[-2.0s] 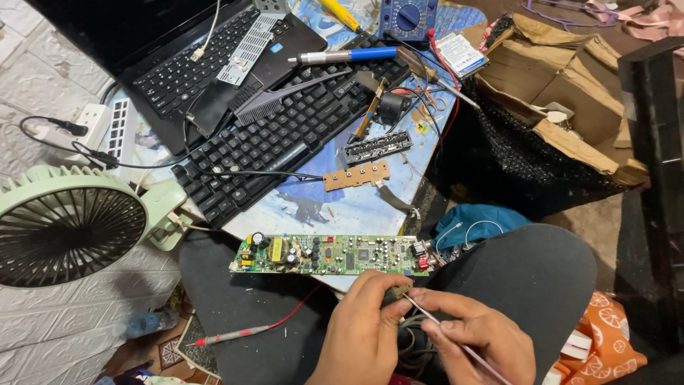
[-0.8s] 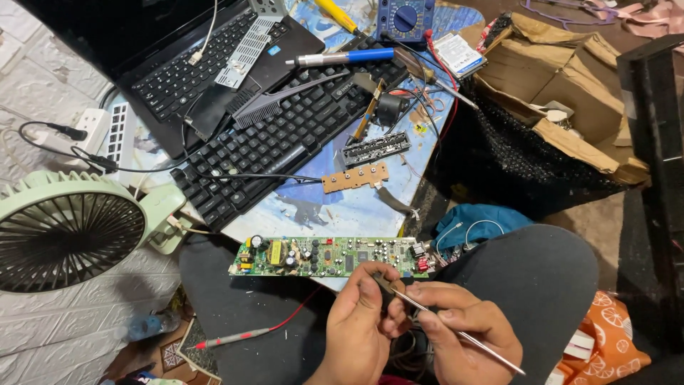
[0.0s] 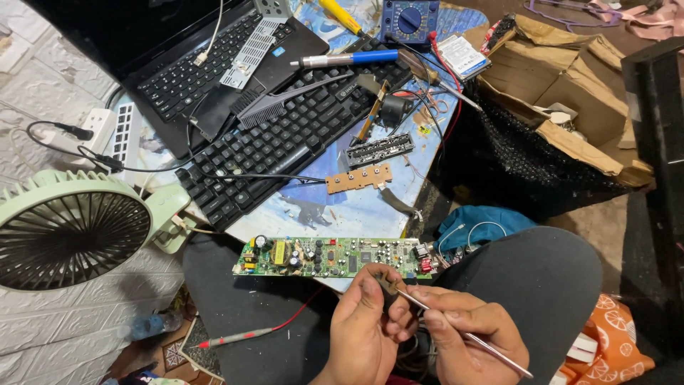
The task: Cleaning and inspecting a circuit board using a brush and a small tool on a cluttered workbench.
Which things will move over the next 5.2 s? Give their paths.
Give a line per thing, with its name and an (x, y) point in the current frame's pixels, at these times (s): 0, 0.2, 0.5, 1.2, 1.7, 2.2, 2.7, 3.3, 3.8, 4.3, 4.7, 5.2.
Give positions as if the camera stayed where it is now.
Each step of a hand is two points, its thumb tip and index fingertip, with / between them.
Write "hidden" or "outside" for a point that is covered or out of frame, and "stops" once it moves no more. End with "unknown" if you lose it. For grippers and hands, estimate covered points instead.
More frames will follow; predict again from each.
black plug adapter: (387, 289) (387, 287) (386, 289) (388, 290) (390, 284) (392, 278) (399, 282) (405, 307) (405, 315) (412, 307) (408, 292) (403, 285)
pink-handled tweezers: (465, 334) (458, 337) (455, 335) (462, 314) (460, 315) (455, 318) (463, 316) (479, 323) (474, 327) (484, 328) (464, 332) (453, 330)
left hand: (369, 274)/(397, 279) (369, 274)/(395, 279) (369, 274)/(394, 281) (379, 274)/(406, 276) (377, 269)/(406, 273) (380, 266)/(406, 268) (387, 270)/(408, 272) (395, 291)/(415, 284) (392, 297)/(427, 287) (399, 302)/(432, 272) (407, 296)/(425, 274) (408, 289)/(419, 275)
right hand: (435, 319)/(450, 312) (428, 319)/(440, 319) (427, 316)/(438, 315) (435, 306)/(450, 302) (430, 311)/(446, 303) (429, 311)/(443, 301) (444, 305)/(447, 302) (458, 317)/(473, 306) (456, 321)/(470, 314) (470, 325)/(472, 315) (455, 329)/(469, 325) (441, 325)/(455, 324)

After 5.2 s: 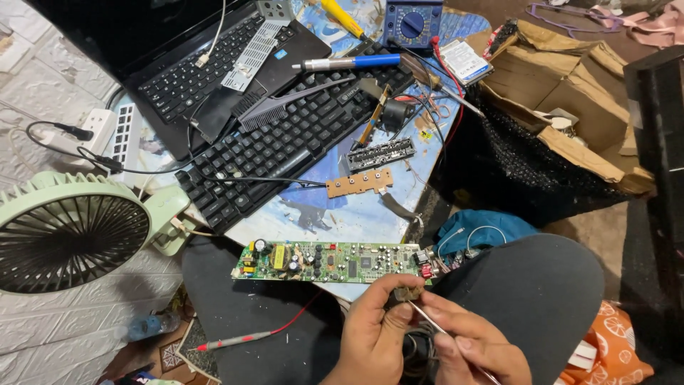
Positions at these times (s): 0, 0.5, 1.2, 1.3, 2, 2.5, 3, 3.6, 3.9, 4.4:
black plug adapter: (404, 295) (399, 295) (391, 290) (386, 293) (384, 299) (384, 301) (389, 294) (388, 294) (386, 294) (380, 290)
pink-handled tweezers: (454, 343) (445, 342) (491, 330) (485, 332) (474, 335) (460, 338) (460, 339) (460, 336) (456, 339) (452, 341)
left hand: (408, 300)/(420, 284) (406, 297)/(415, 280) (378, 278)/(389, 273) (373, 276)/(389, 280) (367, 276)/(381, 274) (370, 277)/(373, 275) (381, 285)/(382, 271) (381, 289)/(382, 275) (382, 287)/(383, 275) (370, 275)/(372, 267)
right hand: (442, 337)/(456, 337) (431, 333)/(440, 334) (469, 324)/(478, 305) (466, 332)/(467, 306) (431, 316)/(435, 305) (415, 324)/(417, 316) (414, 320)/(413, 310) (419, 321)/(416, 309) (413, 320)/(412, 308) (411, 326)/(410, 320)

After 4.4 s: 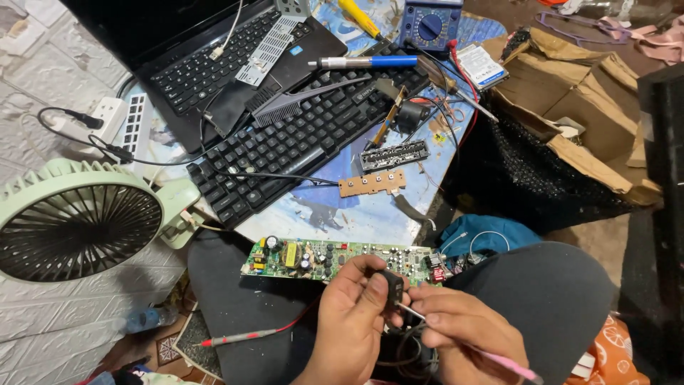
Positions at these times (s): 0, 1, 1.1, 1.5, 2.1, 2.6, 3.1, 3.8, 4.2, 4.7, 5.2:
black plug adapter: (391, 290) (403, 297) (399, 298) (394, 295) (398, 300) (394, 297) (381, 289) (395, 302) (365, 263) (303, 249) (291, 233)
pink-handled tweezers: (468, 343) (475, 311) (479, 334) (470, 349) (461, 353) (455, 342) (462, 322) (459, 317) (485, 224) (312, 97) (337, 97)
dark tint brush with comb: (297, 97) (297, 97) (297, 97) (297, 97) (297, 97) (297, 97) (297, 97) (297, 97) (297, 97) (286, 105) (297, 83)
left hand: (382, 275)/(383, 267) (408, 300)/(411, 284) (398, 291)/(409, 281) (384, 268)/(397, 276) (389, 271)/(400, 281) (383, 268)/(395, 279) (368, 263)/(386, 271) (387, 282)/(398, 283) (368, 275)/(352, 246) (300, 246)/(310, 227) (296, 232)/(303, 210)
right hand: (427, 328)/(425, 321) (444, 308)/(437, 305) (443, 327)/(438, 317) (443, 339)/(438, 326) (421, 333)/(415, 330) (411, 335)/(409, 322) (429, 316)/(425, 301) (417, 305)/(415, 294) (451, 226)/(435, 220) (304, 105)/(295, 86) (323, 102)/(319, 80)

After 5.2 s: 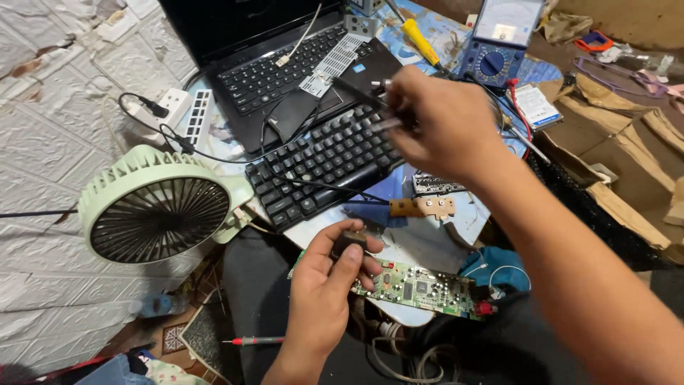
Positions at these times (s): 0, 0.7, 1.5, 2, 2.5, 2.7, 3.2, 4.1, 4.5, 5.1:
black plug adapter: (349, 246) (385, 250) (395, 252) (400, 257) (398, 251) (404, 271) (403, 253) (418, 262) (412, 254) (356, 260)
dark tint brush with comb: (379, 105) (472, 239) (472, 212) (466, 220) (475, 206) (461, 289) (508, 261) (504, 237) (460, 276) (456, 178)
left hand: (356, 246)/(361, 225) (372, 236)/(392, 233) (382, 240)/(403, 239) (391, 247)/(418, 241) (403, 253)/(408, 234) (396, 245)/(397, 248) (397, 247)/(395, 233) (412, 250)/(413, 242) (399, 245)/(399, 232) (344, 253)/(344, 229)
right hand: (396, 125)/(397, 103) (466, 249)/(460, 234) (499, 229)/(477, 218) (481, 227)/(475, 226) (502, 230)/(494, 215) (485, 289)/(464, 266) (525, 264)/(489, 247) (527, 259)/(499, 240) (502, 291)/(478, 265) (461, 188)/(466, 183)

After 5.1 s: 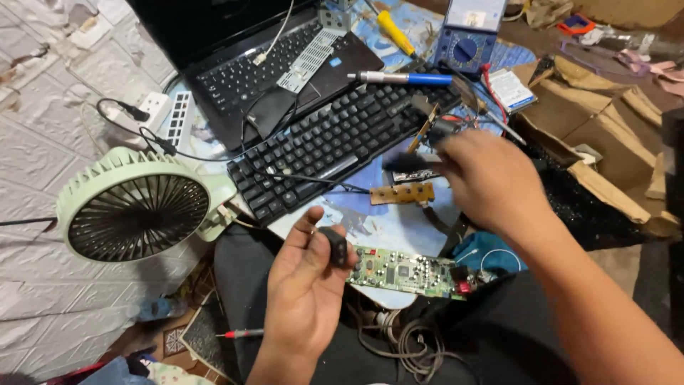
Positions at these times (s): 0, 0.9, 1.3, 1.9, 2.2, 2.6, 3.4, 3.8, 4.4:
pink-handled tweezers: hidden (517, 346) outside outside outside outside outside outside outside
dark tint brush with comb: (430, 163) (354, 123) stops
gray power cord with dirty plug: (408, 346) (463, 362) (481, 368) (473, 342) (475, 345) (476, 346) (473, 338) (473, 339) (485, 347)
left hand: (321, 241)/(322, 219) outside (475, 371)/(494, 366) (485, 350)/(494, 333) (490, 354)/(501, 342) (492, 360)/(503, 346) (462, 344)/(490, 325) (462, 347)/(490, 329) (475, 353)/(501, 337)
right hand: (435, 173)/(441, 167) (497, 338)/(489, 335) (637, 375)/(539, 358) outside/(533, 358) outside/(515, 361) outside/(511, 372) (489, 371)/(483, 356) (497, 370)/(489, 354) (503, 376)/(496, 361)

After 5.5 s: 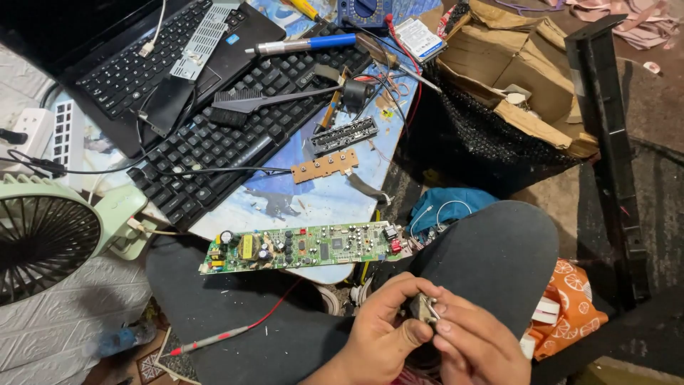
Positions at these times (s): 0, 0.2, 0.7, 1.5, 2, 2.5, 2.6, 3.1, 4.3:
pink-handled tweezers: (454, 340) (449, 338) (491, 323) (491, 327) (495, 337) (471, 343) (476, 339) (471, 344) (454, 346)
gray power cord with dirty plug: (425, 310) (427, 309) (416, 303) (415, 300) (418, 297) (424, 293) (424, 294) (422, 292) (409, 299)
left hand: (424, 322)/(437, 291) (425, 320)/(438, 292) (401, 297)/(444, 293) (401, 286)/(433, 300) (403, 280)/(433, 292) (412, 294)/(437, 276) (412, 296)/(437, 276) (414, 299)/(433, 275) (420, 308)/(410, 291)
right hand: (439, 337)/(433, 320) (431, 346)/(431, 317) (470, 320)/(457, 306) (466, 318)/(455, 311) (471, 318)/(459, 316) (454, 315)/(439, 312) (453, 318)/(436, 314) (457, 315)/(438, 314) (446, 328)/(425, 323)

